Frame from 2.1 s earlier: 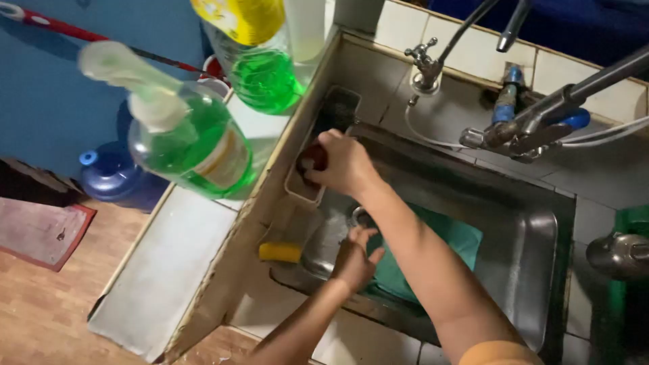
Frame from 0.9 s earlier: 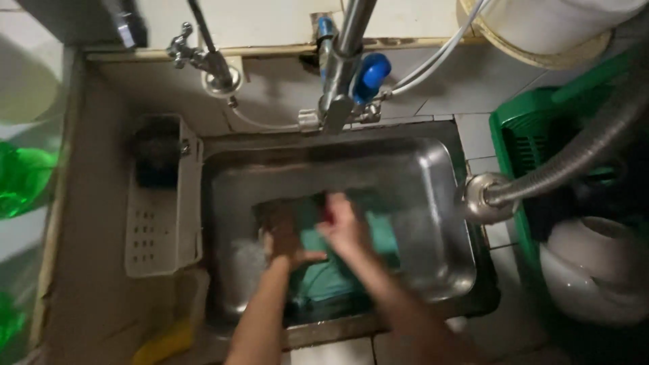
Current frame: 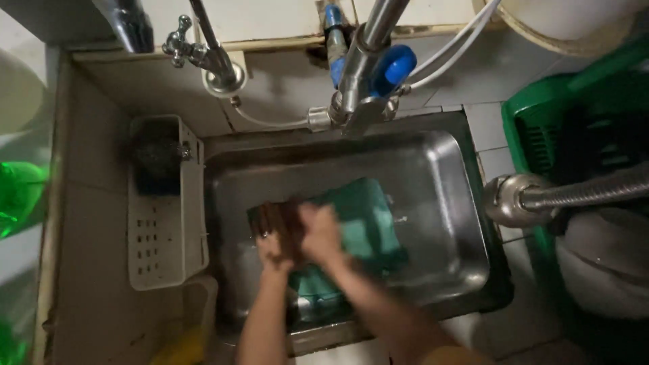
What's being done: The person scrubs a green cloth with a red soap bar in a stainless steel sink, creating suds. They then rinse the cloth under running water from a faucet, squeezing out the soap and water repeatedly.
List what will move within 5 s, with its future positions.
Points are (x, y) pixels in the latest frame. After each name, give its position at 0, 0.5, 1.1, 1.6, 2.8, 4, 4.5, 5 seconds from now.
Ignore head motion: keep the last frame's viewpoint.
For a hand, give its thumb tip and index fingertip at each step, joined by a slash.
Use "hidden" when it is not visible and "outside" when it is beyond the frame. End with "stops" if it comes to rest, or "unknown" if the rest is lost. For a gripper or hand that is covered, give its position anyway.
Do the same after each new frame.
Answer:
green cloth: (333, 239) (326, 242) (329, 233) (326, 237) (320, 213) (324, 210) stops
red soap bar or scrubber: (298, 219) (321, 203) (384, 178) (388, 209) (323, 204) (362, 208) (325, 236) (311, 237)
left hand: (293, 233)/(274, 208) (320, 265)/(269, 209) (326, 258)/(276, 204) (325, 258)/(275, 206) (311, 268)/(278, 216) (312, 267)/(278, 219) (309, 264)/(275, 215) (305, 257)/(274, 215)
right hand: (301, 228)/(309, 209) (318, 226)/(319, 208) (378, 193)/(391, 164) (383, 222)/(388, 198) (319, 214)/(319, 195) (358, 231)/(359, 205) (352, 236)/(344, 218) (318, 248)/(314, 230)

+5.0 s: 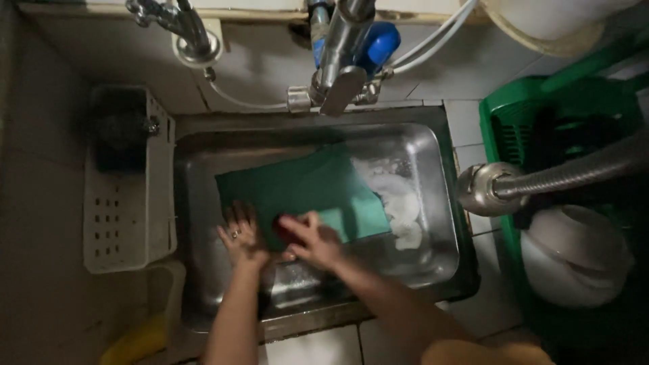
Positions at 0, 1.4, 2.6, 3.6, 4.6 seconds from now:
green cloth: (301, 197) (306, 208) (298, 238) (307, 214) (298, 218)
red soap bar or scrubber: (288, 228) (291, 189) (268, 211) (395, 249) (339, 179)
left hand: (281, 248)/(250, 204) (284, 263)/(255, 211) (352, 267)/(353, 262) (291, 237)/(259, 228) (253, 233)/(249, 224)
right hand: (295, 240)/(291, 221) (299, 207)/(302, 191) (282, 228)/(275, 204) (390, 268)/(385, 234) (329, 199)/(340, 178)

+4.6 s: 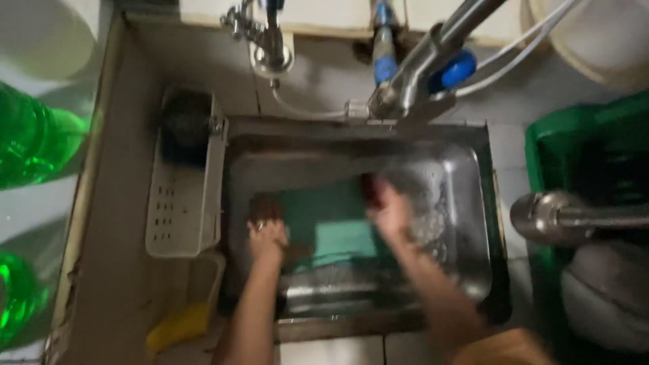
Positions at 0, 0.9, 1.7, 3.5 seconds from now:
red soap bar or scrubber: (371, 191) (431, 209) (415, 207) (303, 208)
right hand: (359, 210)/(372, 190) (384, 199)/(399, 181) (408, 190)/(429, 177) (303, 222)/(311, 207)

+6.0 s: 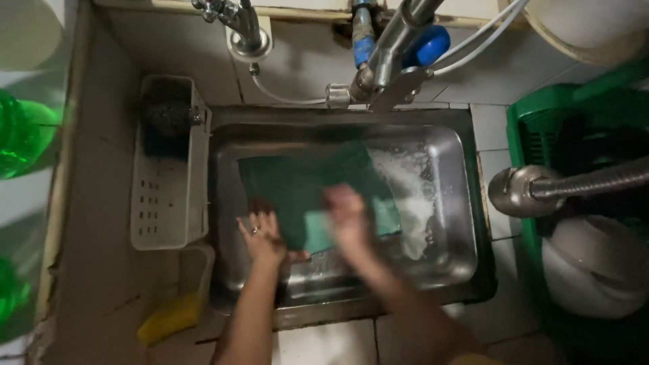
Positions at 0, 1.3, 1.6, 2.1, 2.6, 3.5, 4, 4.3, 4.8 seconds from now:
green cloth: (316, 199) (313, 199) (307, 202) (312, 199) (309, 196) (333, 214) (356, 187) (334, 214) (325, 222)
red soap bar or scrubber: (338, 200) (403, 207) (329, 215) (342, 202) (361, 194) (399, 191) (446, 222) (417, 239) (329, 191)
left hand: (289, 252)/(272, 212) (280, 248)/(268, 212) (283, 257)/(265, 214) (287, 247)/(271, 212) (285, 247)/(272, 210) (286, 188)/(277, 184) (296, 238)/(295, 230) (290, 254)/(291, 249) (314, 242)/(278, 187)
right hand: (339, 212)/(341, 193) (395, 213)/(400, 188) (330, 221)/(327, 194) (339, 218)/(339, 193) (357, 200)/(357, 186) (382, 199)/(398, 183) (432, 246)/(449, 205) (414, 265)/(410, 219) (321, 213)/(332, 188)

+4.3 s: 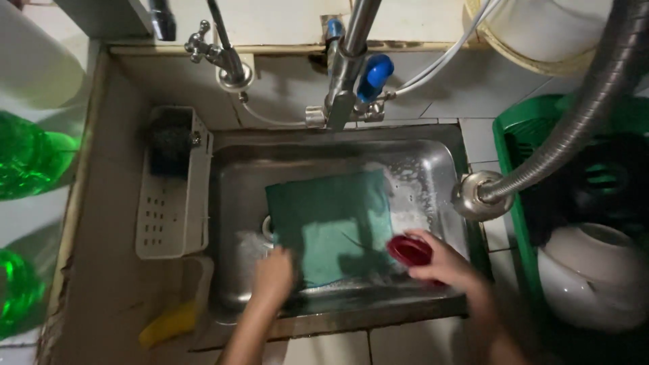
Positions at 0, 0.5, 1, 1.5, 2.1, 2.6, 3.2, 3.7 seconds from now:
red soap bar or scrubber: (411, 251) (325, 206) (327, 200) (300, 204) (333, 203) (341, 203) (381, 186) (406, 196)
left hand: (288, 267)/(290, 263) (311, 256)/(276, 204) (309, 248)/(278, 210) (292, 232)/(276, 210) (294, 242)/(272, 201) (298, 250)/(267, 202) (315, 251)/(271, 200) (314, 252)/(275, 201)
right hand: (408, 277)/(404, 232) (317, 228)/(327, 204) (316, 216)/(322, 188) (307, 217)/(311, 200) (329, 218)/(332, 204) (332, 217)/(340, 197) (370, 198)/(377, 171) (394, 209)/(406, 185)

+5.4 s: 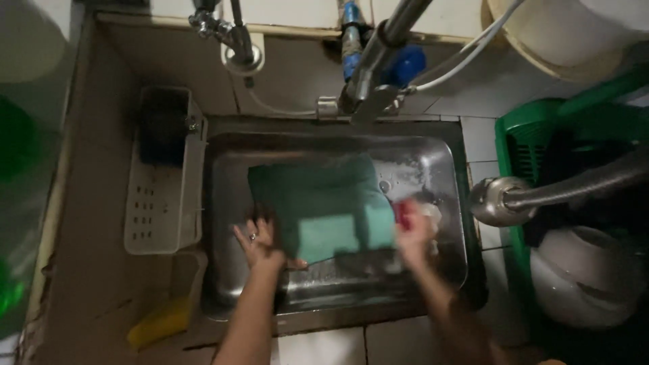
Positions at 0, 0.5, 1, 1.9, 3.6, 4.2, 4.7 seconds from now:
green cloth: (319, 208) (315, 204) (317, 211) (333, 213) (322, 220) (330, 222) (328, 219)
red soap bar or scrubber: (404, 215) (377, 210) (372, 193) (394, 181) (308, 198) (378, 174) (376, 182)
left hand: (290, 258)/(275, 218) (297, 262)/(273, 217) (296, 275)/(273, 219) (285, 249)/(271, 212) (304, 243)/(277, 203) (319, 254)/(276, 200) (322, 256)/(278, 202)
right hand: (394, 224)/(404, 203) (362, 227)/(376, 197) (355, 208)/(366, 186) (381, 186)/(395, 164) (317, 207)/(316, 191) (365, 185)/(378, 161) (363, 195)/(369, 176)

